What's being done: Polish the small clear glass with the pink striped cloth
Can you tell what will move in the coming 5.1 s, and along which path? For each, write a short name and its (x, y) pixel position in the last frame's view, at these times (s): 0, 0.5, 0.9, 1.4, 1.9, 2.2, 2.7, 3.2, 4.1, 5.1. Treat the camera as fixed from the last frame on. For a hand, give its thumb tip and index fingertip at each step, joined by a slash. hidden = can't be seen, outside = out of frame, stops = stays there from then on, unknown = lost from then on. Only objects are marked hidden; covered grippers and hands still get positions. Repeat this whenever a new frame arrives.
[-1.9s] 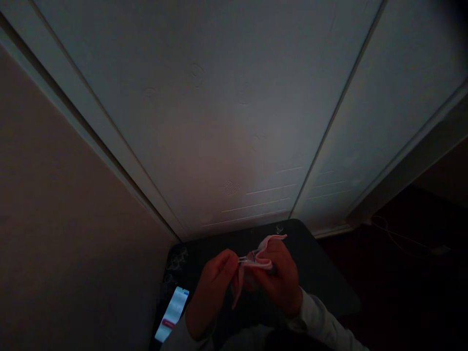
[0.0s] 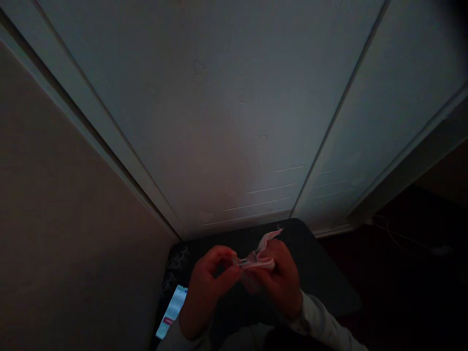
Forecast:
left hand: (239, 267)/(236, 259) (236, 251)/(239, 268) (246, 273)/(243, 251) (239, 264)/(241, 262) (232, 258)/(237, 254) (244, 271)/(243, 252) (244, 270)/(243, 254) (233, 257)/(237, 276) (244, 274)/(242, 254) (233, 255)/(233, 279)
right hand: (251, 262)/(256, 265) (255, 263)/(258, 266) (261, 258)/(266, 262) (253, 261)/(259, 264) (251, 265)/(255, 267) (259, 259)/(263, 263) (262, 261)/(266, 264) (255, 265)/(257, 269) (261, 262)/(264, 264) (255, 265)/(255, 271)

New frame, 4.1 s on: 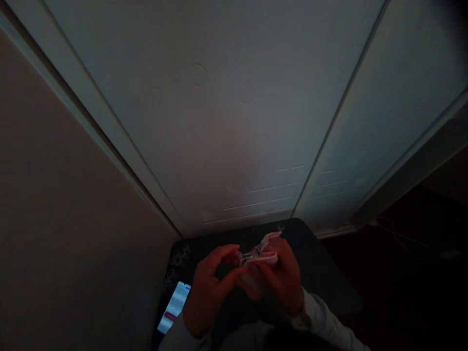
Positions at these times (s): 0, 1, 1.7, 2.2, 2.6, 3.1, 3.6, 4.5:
left hand: (241, 268)/(240, 250) (230, 250)/(230, 273) (238, 268)/(239, 247) (241, 265)/(240, 247) (242, 260)/(240, 248) (232, 247)/(233, 264) (230, 247)/(234, 242) (238, 260)/(237, 266)
right hand: (258, 257)/(260, 259) (251, 259)/(251, 265) (255, 256)/(258, 257) (259, 256)/(261, 257) (259, 254)/(261, 255) (250, 256)/(251, 258) (252, 257)/(253, 258) (253, 258)/(256, 258)

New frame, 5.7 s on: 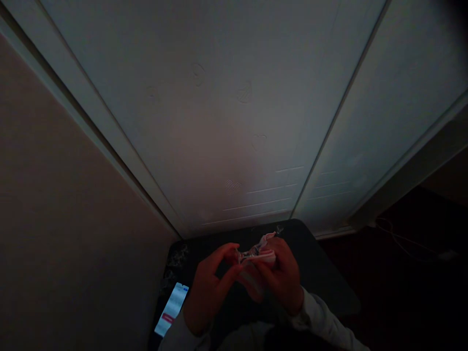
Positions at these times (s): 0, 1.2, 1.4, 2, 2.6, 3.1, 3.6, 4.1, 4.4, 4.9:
small clear stemmed glass: (251, 253) (244, 253) (250, 251) (251, 254) (240, 258) (243, 252) (252, 252) (250, 254) (243, 257) (245, 250)
pink striped cloth: (260, 260) (252, 262) (257, 260) (259, 260) (247, 263) (252, 259) (261, 256) (258, 258) (251, 259) (253, 255)
left hand: (239, 264)/(239, 248) (226, 254)/(231, 247) (236, 263)/(237, 246) (238, 260)/(241, 262) (224, 251)/(230, 269) (234, 264)/(235, 244) (242, 263)/(242, 248) (238, 258)/(240, 268) (228, 250)/(229, 276) (232, 263)/(232, 242)
right hand: (256, 256)/(259, 259) (249, 259)/(251, 260) (256, 256)/(257, 258) (256, 258)/(258, 259) (244, 263)/(246, 265) (250, 257)/(252, 259) (257, 254)/(261, 255) (253, 259)/(258, 259) (245, 260)/(250, 262) (252, 253)/(252, 257)

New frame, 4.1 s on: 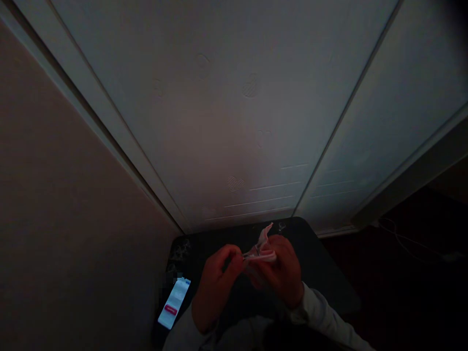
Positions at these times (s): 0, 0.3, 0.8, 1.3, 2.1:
small clear stemmed glass: (253, 252) (246, 254) (248, 248) (252, 251) (244, 255)
left hand: (241, 255)/(243, 264) (232, 247)/(232, 272) (236, 259)/(235, 240) (240, 261)/(239, 245) (228, 248)/(227, 269)
right hand: (256, 256)/(261, 256) (249, 257)/(253, 259) (255, 251)/(255, 254) (258, 254)/(260, 257) (248, 259)/(248, 263)

